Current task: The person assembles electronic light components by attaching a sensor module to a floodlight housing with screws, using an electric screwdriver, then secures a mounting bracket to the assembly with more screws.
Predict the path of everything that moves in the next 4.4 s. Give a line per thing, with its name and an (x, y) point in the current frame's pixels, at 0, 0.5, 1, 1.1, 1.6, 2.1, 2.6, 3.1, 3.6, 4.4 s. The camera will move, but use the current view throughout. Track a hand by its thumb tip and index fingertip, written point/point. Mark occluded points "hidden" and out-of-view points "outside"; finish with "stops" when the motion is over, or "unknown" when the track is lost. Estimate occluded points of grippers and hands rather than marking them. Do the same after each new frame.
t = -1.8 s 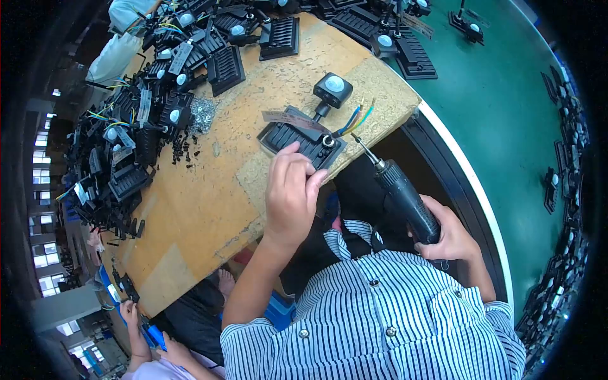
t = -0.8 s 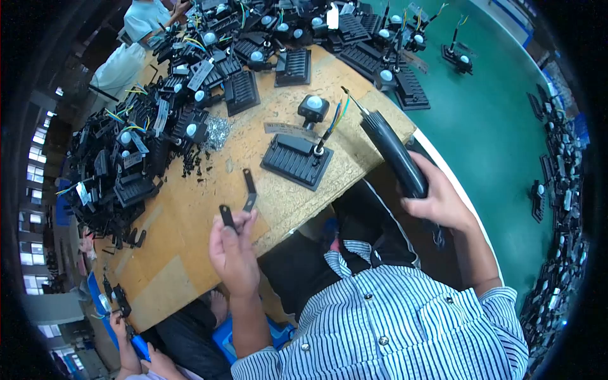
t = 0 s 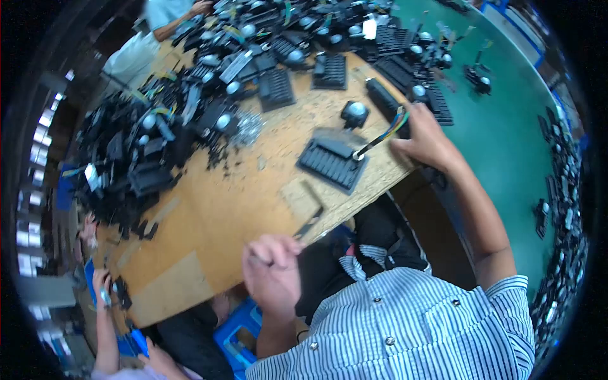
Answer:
black electric screwdriver: (389, 106) (400, 110) (407, 115) (407, 115) (407, 115) (407, 115) (400, 107) (434, 184) (449, 212) (441, 212)
black U-shaped mounting bracket: (304, 229) (353, 235) (391, 228) (390, 223) (381, 221) (314, 210) (317, 183) stops
small black screw: hidden hidden hidden hidden hidden hidden hidden (397, 108) (427, 138) (405, 145)
left hand: (251, 258)/(268, 264) (300, 238)/(310, 248) (333, 210)/(353, 241) (329, 208)/(350, 239) (315, 205)/(338, 229) (283, 177)/(293, 171) (299, 159)/(304, 153) (305, 164)/(292, 154) (274, 176)/(275, 172) (255, 142)/(250, 140)
right hand: (396, 139)/(406, 108) (410, 140)/(415, 102) (441, 157)/(436, 190) (440, 150)/(442, 186) (435, 154)/(435, 184) (444, 132)/(446, 111) (410, 130)/(409, 110) (454, 218)/(425, 187) (457, 261)/(439, 199) (453, 253)/(434, 199)

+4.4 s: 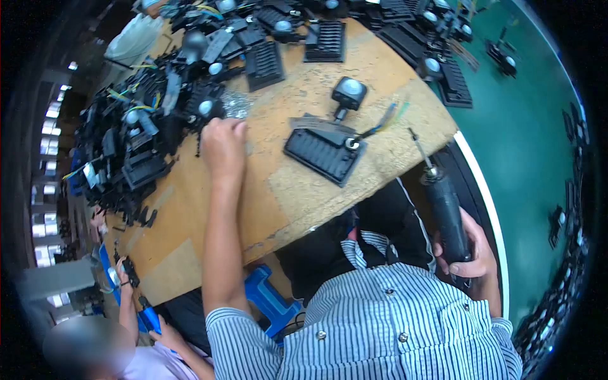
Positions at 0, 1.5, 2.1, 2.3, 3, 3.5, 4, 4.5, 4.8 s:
black electric screwdriver: (447, 217) (428, 233) (425, 235) (422, 228) (417, 228) (413, 229) stops
small black screw: (411, 132) (385, 168) (378, 175) (372, 170) (361, 166) (358, 169) (354, 168) (354, 166) (358, 165)
left hand: (241, 126)/(237, 123) (223, 118)/(221, 122) (295, 130)/(292, 126) (313, 133)/(311, 125) (309, 134)/(305, 133) (338, 156)/(333, 154) (346, 167)/(342, 165) (285, 148)/(274, 136) (287, 146)/(287, 142)
right hand: (452, 270)/(441, 198) (437, 283)/(431, 223) (438, 278)/(429, 221) (435, 273)/(427, 213) (429, 271)/(422, 211) (426, 273)/(420, 210) stops

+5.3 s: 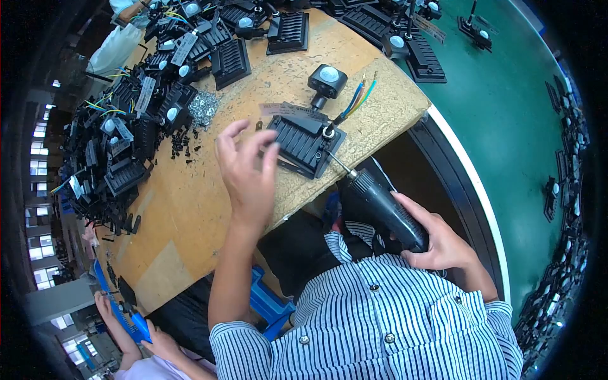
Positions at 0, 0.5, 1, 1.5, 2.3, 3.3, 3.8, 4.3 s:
black electric screwdriver: (389, 209) (389, 211) (388, 213) (386, 213) (393, 205) (396, 201) stops
left hand: (273, 144)/(274, 133) (309, 167)/(313, 155) (307, 146)/(308, 140) (291, 160)/(286, 137) (264, 122)/(263, 122) (265, 121)/(264, 122) (278, 123)/(277, 101) (279, 123)/(281, 99)
right hand: (408, 256)/(394, 189) (406, 259)/(393, 192) (407, 261)/(394, 192) (405, 261)/(390, 192) (414, 251)/(400, 184) (418, 245)/(401, 180) (415, 249)/(404, 182) (413, 252)/(405, 183)

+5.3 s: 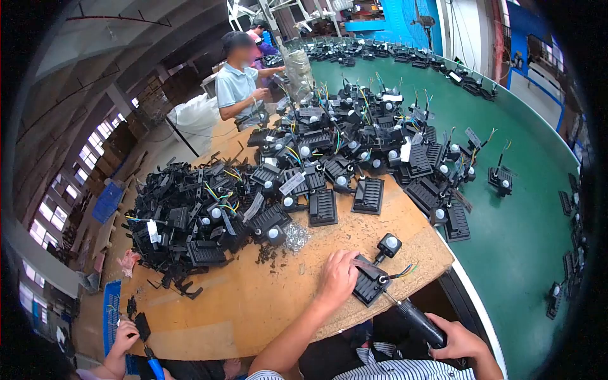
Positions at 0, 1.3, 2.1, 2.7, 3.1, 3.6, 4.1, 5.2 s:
black floodlight with motion sensor and wires: (368, 280) hidden (368, 284) (368, 283) (368, 283) (365, 283) (363, 284) (361, 299)
black electric screwdriver: (421, 323) (416, 323) (420, 323) (416, 325) (417, 325) (413, 328) (470, 299) (498, 288)
left hand: (353, 265)/(356, 252) outside (359, 255)/(360, 255) (359, 256)/(360, 256) (360, 258)/(362, 257) (360, 258)/(360, 258) (355, 295)/(351, 284) outside
right hand: (430, 354)/(429, 315) (419, 349)/(414, 306) (431, 350)/(425, 311) (423, 353)/(420, 311) (423, 355)/(413, 318) (424, 360)/(423, 324) (456, 332)/(467, 300) (495, 289)/(496, 278)

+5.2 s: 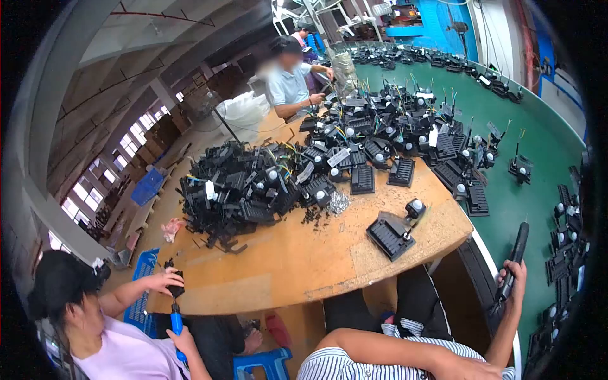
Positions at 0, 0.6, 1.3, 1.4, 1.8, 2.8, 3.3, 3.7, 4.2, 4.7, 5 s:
black electric screwdriver: (514, 261) (509, 263) (516, 253) (515, 251) (479, 247) (465, 271) (455, 271) (452, 275) (435, 305) stops
black U-shaped mounting bracket: (379, 246) (390, 235) (400, 225) (402, 224) (393, 224) (399, 226) stops
left hand: outside outside (412, 246)/(408, 225) (394, 255)/(393, 222) (373, 241)/(384, 220) (353, 219)/(352, 219) (329, 235)/(327, 234) (325, 220)/(325, 217) (395, 269)/(402, 264) stops
right hand: (512, 261)/(513, 253) (506, 263)/(506, 258) (506, 265)/(513, 251) (503, 266)/(512, 249) (467, 272)/(476, 251) (457, 302)/(461, 273) (447, 300)/(453, 271) (446, 304)/(450, 275) (443, 332)/(436, 296) stops

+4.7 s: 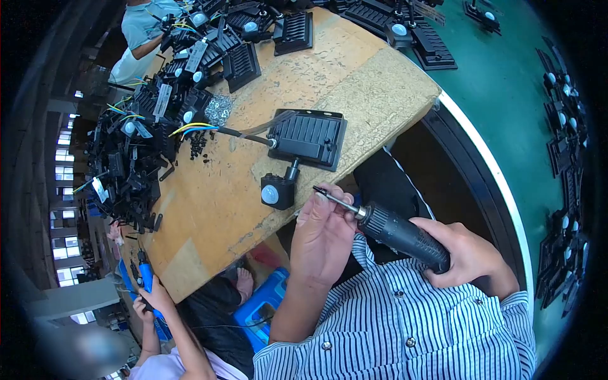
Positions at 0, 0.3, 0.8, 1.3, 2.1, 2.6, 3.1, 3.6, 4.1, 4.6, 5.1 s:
black electric screwdriver: (405, 237) (400, 238) (399, 225) (425, 211) (404, 194) (401, 185) (396, 194) (399, 192) stops
small black screw: (319, 190) (319, 192) (329, 165) (366, 146) (332, 148) (333, 146) (331, 152) (330, 153) (335, 148) stops
left hand: (316, 201)/(326, 187) (317, 203)/(325, 187) (356, 210)/(361, 189) (227, 169)/(222, 163) (316, 140)/(314, 137) (321, 141)/(321, 136) (320, 143)/(318, 141) (307, 169)/(325, 142) (309, 163)/(318, 139) (310, 160)/(318, 139) (315, 151)/(313, 145)
right hand: (428, 278)/(406, 224) (423, 276)/(402, 222) (416, 271)/(392, 211) (436, 261)/(420, 199) (430, 233)/(408, 182) (436, 224)/(419, 170) (417, 234)/(396, 182) (423, 229)/(399, 179) stops

